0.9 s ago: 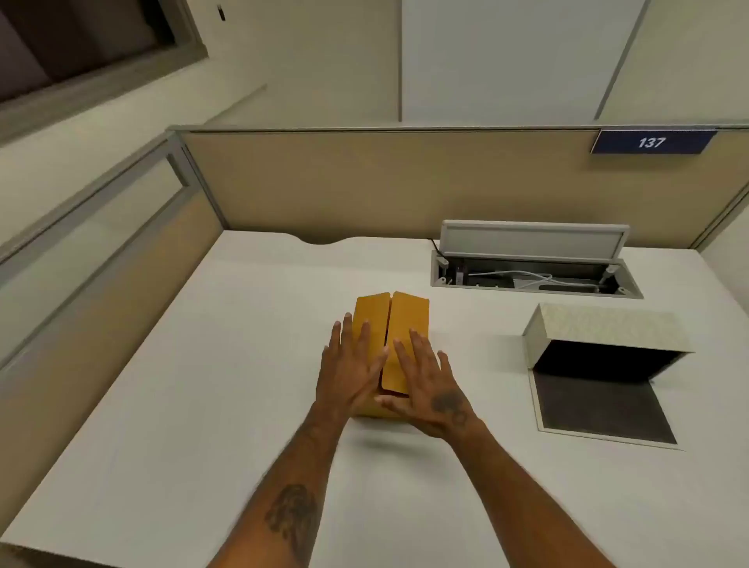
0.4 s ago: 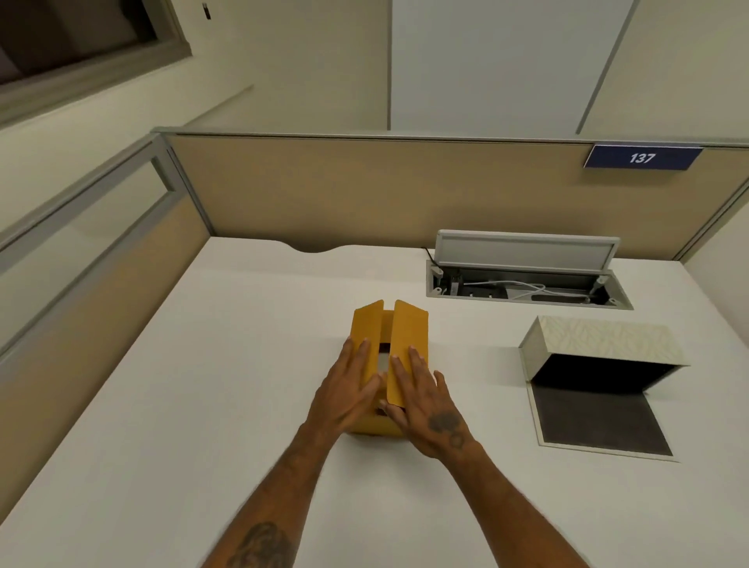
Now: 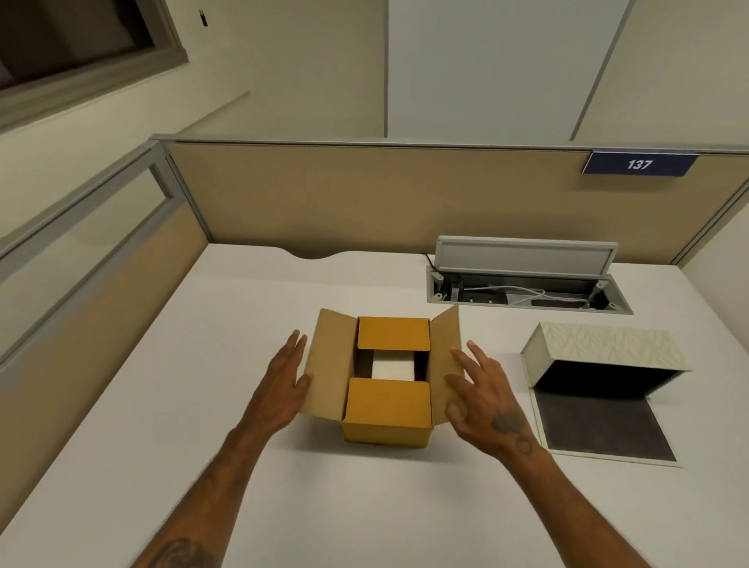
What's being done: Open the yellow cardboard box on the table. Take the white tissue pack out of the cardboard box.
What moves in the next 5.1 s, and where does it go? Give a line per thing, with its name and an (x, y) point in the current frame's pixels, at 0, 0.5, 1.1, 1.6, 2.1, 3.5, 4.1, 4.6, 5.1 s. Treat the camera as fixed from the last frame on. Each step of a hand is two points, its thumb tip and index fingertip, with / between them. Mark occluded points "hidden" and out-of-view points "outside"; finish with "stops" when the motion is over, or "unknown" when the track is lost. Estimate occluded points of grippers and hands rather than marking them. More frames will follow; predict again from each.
white tissue pack: (393, 367) (393, 367) (393, 367) (393, 367) (393, 367) (387, 372) (381, 370) (382, 362) (420, 314)
left hand: (307, 373)/(301, 336) (353, 362)/(350, 361) (382, 419)/(362, 357) (370, 422)/(372, 375) (374, 459)/(374, 417) (357, 375)/(348, 338) (356, 370)/(346, 336) (351, 363)/(344, 337) (350, 331)/(374, 333)
right hand: (449, 405)/(448, 387) (430, 375)/(430, 399) (420, 361)/(421, 324) (424, 306)/(432, 297) (411, 323)/(412, 315) (387, 369)/(403, 376) (375, 367)/(393, 373) (377, 354)/(382, 358) (419, 298)/(420, 301)

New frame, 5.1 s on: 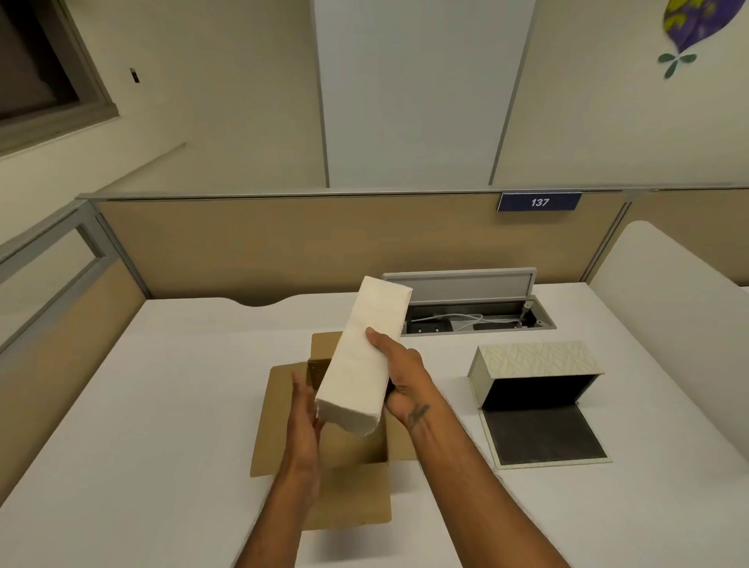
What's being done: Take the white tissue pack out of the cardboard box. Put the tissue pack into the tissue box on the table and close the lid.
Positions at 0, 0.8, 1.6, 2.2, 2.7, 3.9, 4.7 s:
white tissue pack: (364, 354) (636, 418) (587, 411) (564, 411) (556, 411) (551, 414) hidden
patterned cream tissue box: (534, 379) (534, 379) (534, 379) (534, 379) (534, 379) (544, 365) (564, 405)
left hand: (300, 378)/(326, 376) (556, 423)/(519, 410) (521, 397)/(517, 427) (510, 405)/(494, 405) (505, 408)/(490, 406) (501, 360)/(474, 344) (522, 430)/(506, 384)
right hand: (364, 337)/(366, 340) (626, 371)/(638, 376) (617, 406)/(611, 413) (597, 407)/(586, 410) (600, 404)/(587, 405) (589, 356)/(587, 343) (619, 422)/(607, 379)

